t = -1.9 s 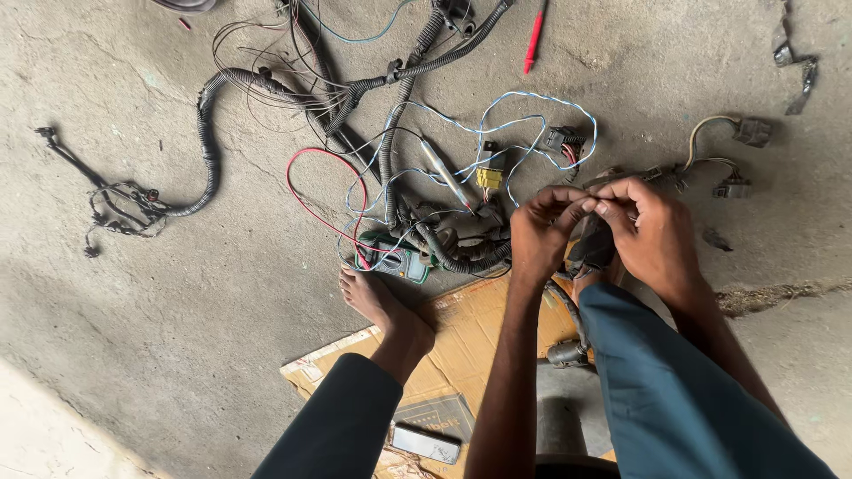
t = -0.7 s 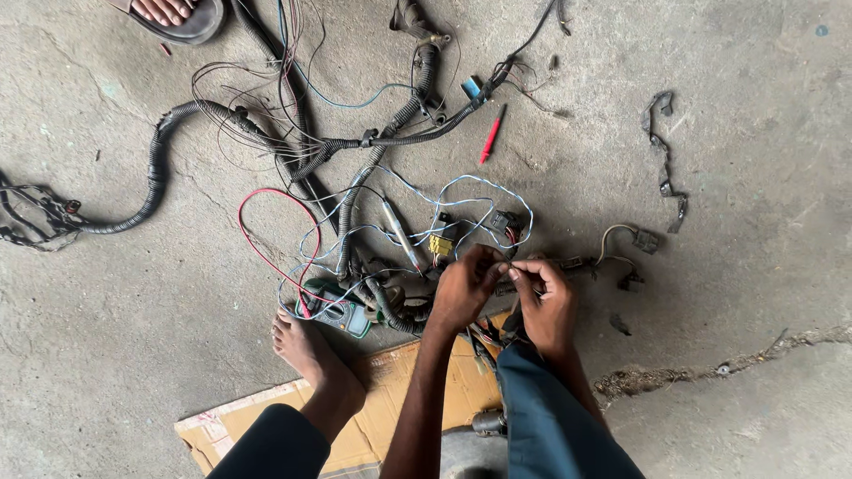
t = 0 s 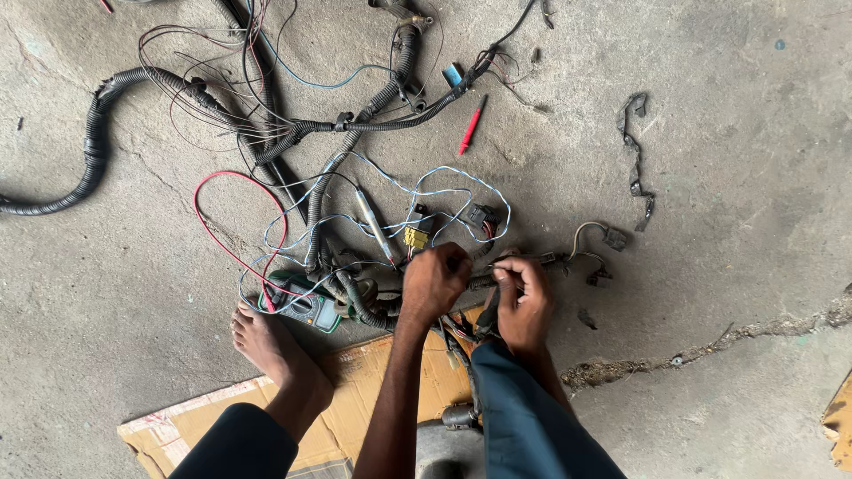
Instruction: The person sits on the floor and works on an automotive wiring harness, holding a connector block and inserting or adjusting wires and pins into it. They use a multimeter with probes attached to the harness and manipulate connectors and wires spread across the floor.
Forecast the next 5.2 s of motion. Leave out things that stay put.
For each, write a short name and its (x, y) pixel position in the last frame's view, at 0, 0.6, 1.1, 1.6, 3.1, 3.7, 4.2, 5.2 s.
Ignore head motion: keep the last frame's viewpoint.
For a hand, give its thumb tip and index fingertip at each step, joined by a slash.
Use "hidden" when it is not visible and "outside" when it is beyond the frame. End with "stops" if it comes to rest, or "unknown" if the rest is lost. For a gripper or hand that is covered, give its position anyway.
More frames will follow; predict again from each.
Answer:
dark grey multi-pin connector block: (481, 216) (483, 223) (485, 229) (484, 236) (488, 236) (491, 238) (495, 239) (498, 243)
blue and white twisted test wire: (489, 266) (513, 233) (489, 259) (496, 236) (490, 255) (490, 260) (497, 263) (500, 266)
left hand: (468, 262)/(465, 261) (481, 237)/(482, 209) (470, 253)/(468, 214) (484, 260)/(479, 224) (473, 224)/(486, 224) (475, 226)/(487, 223) (481, 229)/(489, 226) (487, 230)/(496, 230)
right hand: (502, 269)/(502, 265) (517, 234)/(520, 231) (501, 261)/(501, 257) (497, 237)/(496, 235) (491, 247)/(493, 241) (493, 251)/(493, 245) (497, 251)/(500, 245) (500, 251)/(501, 250)

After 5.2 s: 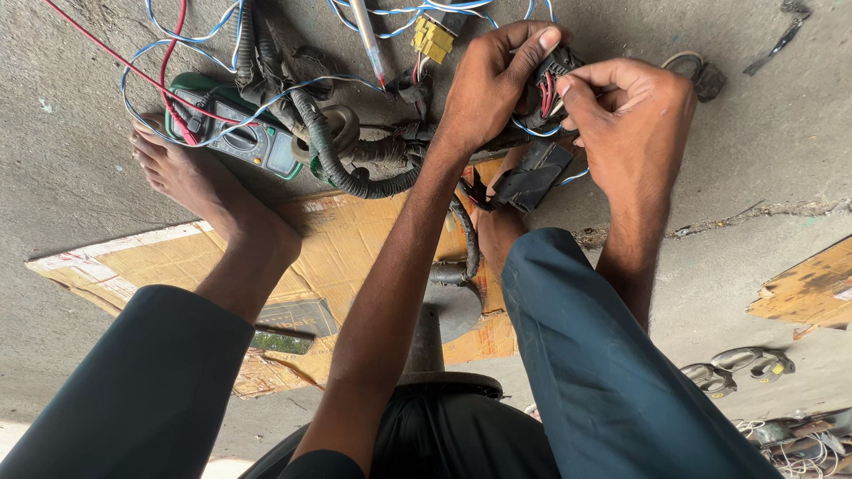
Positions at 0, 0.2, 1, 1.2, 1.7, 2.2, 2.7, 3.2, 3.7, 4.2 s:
blue and white twisted test wire: (559, 104) (558, 105) (557, 102) (556, 103) (557, 103) (558, 104) (547, 100) (542, 101) (572, 109) (564, 110)
left hand: (553, 36)/(560, 37) (552, 37)/(560, 44) (549, 34)/(563, 41) (551, 36)/(561, 42) (554, 37)/(558, 40) (551, 33)/(558, 42) (554, 38)/(554, 37) (557, 39)/(552, 41) (547, 31)/(545, 57) (546, 35)/(542, 59)
right hand: (567, 79)/(569, 76) (571, 82)/(574, 80) (567, 85)/(576, 88) (566, 86)/(572, 94) (574, 85)/(576, 89) (569, 95)/(578, 103) (558, 92)/(569, 105) (550, 102)/(560, 109) (582, 111)/(590, 115) (572, 108)/(579, 118)

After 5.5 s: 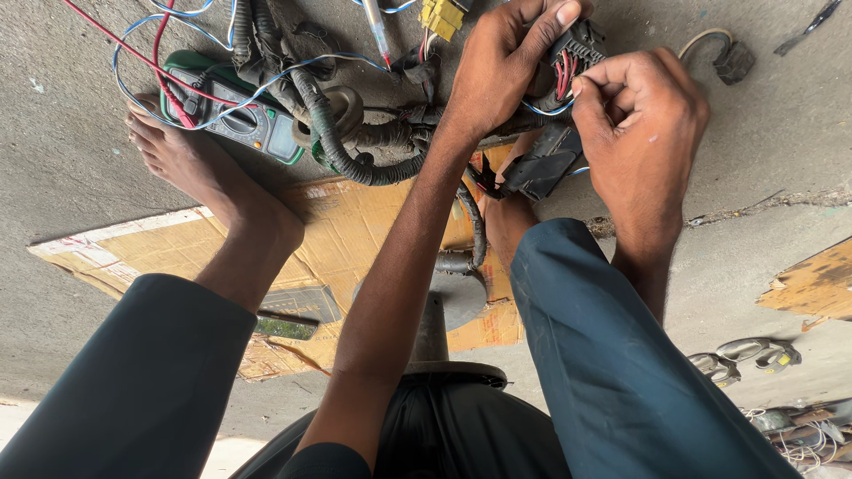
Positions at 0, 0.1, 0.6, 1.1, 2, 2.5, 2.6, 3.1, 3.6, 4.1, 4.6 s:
dark grey multi-pin connector block: (580, 43) (580, 43) (580, 41) (581, 43) (580, 42) (578, 41) (578, 39) (569, 39) (562, 37) (563, 31) (574, 44)
blue and white twisted test wire: (574, 90) (574, 92) (582, 93) (581, 93) (608, 120) (601, 122) (596, 123) (585, 126) (578, 128) (581, 92) (568, 94)
left hand: (571, 9)/(568, 27) (567, 14)/(564, 35) (563, 10)/(573, 19) (565, 13)/(565, 33) (560, 13)/(566, 31) (554, 17)/(557, 29) (557, 12)/(560, 23) (546, 23)/(548, 23) (529, 26)/(543, 22) (522, 17)/(536, 35) (541, 30)/(554, 22)
right hand: (585, 84)/(597, 93) (584, 86)/(596, 95) (593, 97)/(604, 107) (589, 94)/(600, 104) (586, 98)/(598, 96) (578, 92)/(592, 91) (578, 90)/(591, 94) (573, 96)/(583, 104) (560, 100)/(575, 104) (578, 96)/(590, 105) (579, 87)/(587, 92)

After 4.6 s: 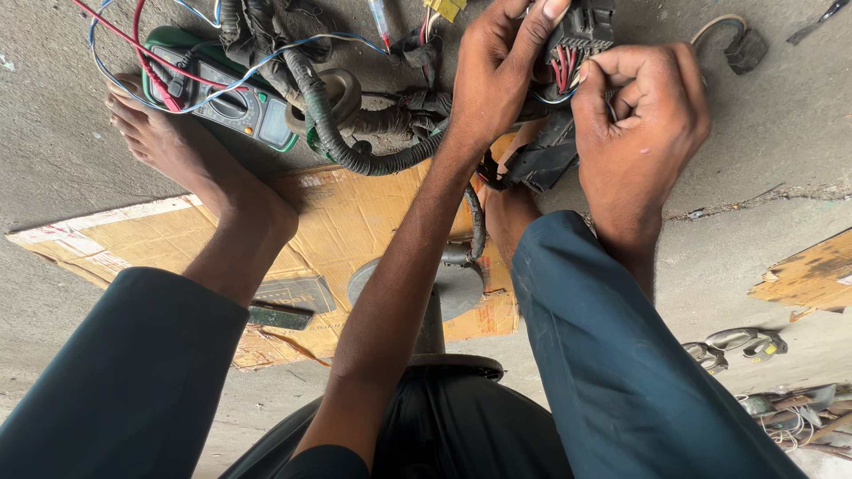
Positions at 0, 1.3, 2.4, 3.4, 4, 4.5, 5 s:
dark grey multi-pin connector block: (586, 27) (589, 30) (588, 32) (587, 27) (582, 21) outside outside
blue and white twisted test wire: (580, 80) (599, 63) (597, 62) (603, 62) (593, 76) (622, 65) (611, 72)
left hand: (552, 10)/(566, 2) (560, 12)/(563, 20) (562, 16)/(566, 21) (551, 7)/(557, 30) outside (629, 57)/(614, 12) (603, 78)/(608, 79)
right hand: (591, 73)/(601, 78) (616, 75)/(622, 83) (614, 75)/(624, 76) (617, 68)/(623, 72) (598, 77)/(610, 83) (619, 63)/(638, 56) (612, 70)/(629, 67)

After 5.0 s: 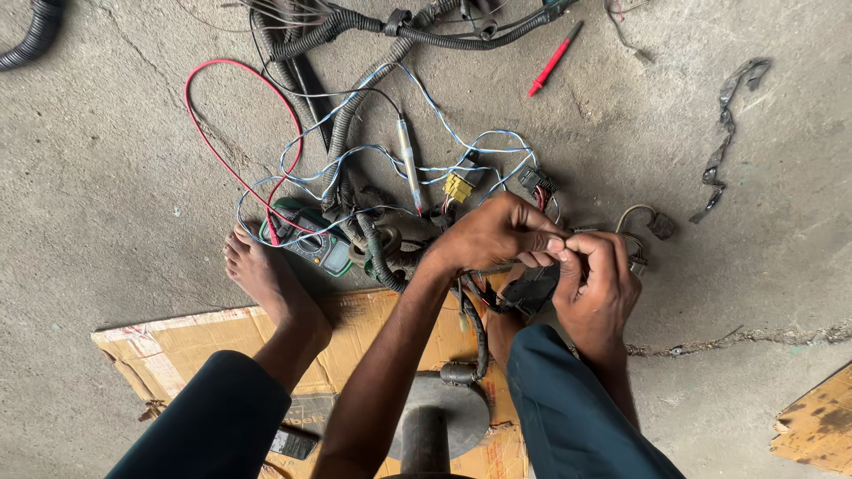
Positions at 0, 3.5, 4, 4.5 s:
blue and white twisted test wire: (564, 242) hidden (546, 200) (529, 159)
right hand: (564, 242)/(575, 240) (549, 140)/(556, 128) (524, 76)/(535, 77) (532, 175)/(533, 160)

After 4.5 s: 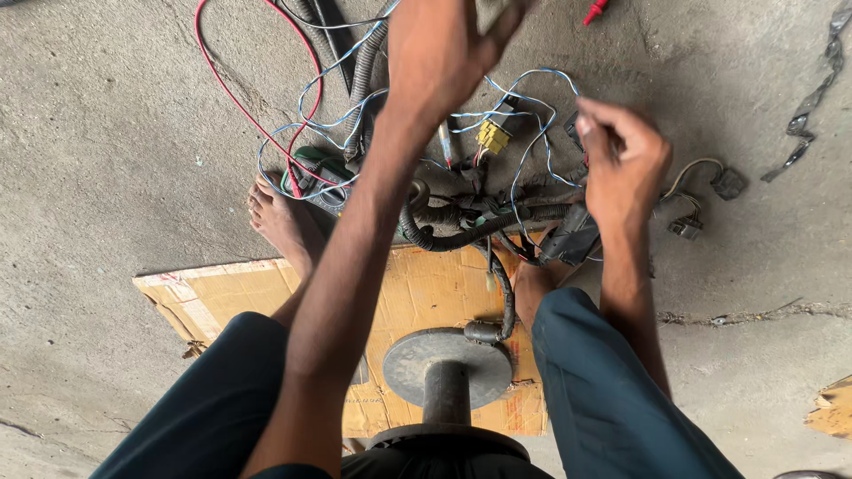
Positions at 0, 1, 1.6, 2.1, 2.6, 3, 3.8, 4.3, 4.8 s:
blue and white twisted test wire: (579, 100) (642, 226) (635, 219) (633, 218) (633, 219) (630, 217) (637, 217) (588, 214) (745, 317)
yellow and grey connector block: (495, 133) (500, 133) (498, 143) (496, 145) (496, 146) (497, 146) (505, 151) (494, 145) (478, 191)
left hand: (538, 14)/(509, 10) (506, 130)/(503, 96) (504, 130)/(491, 112) (500, 130)/(490, 117) (502, 129)/(490, 115) (502, 130)/(490, 116) (512, 135)/(492, 121) (517, 133)/(487, 107) (661, 396)/(634, 308)
right hand: (582, 119)/(585, 100) (529, 186)/(535, 178) (502, 173)/(517, 178) (506, 168)/(514, 167) (510, 175)/(516, 171) (503, 181)/(510, 178) (504, 174)/(511, 182) (603, 221)/(612, 210) outside

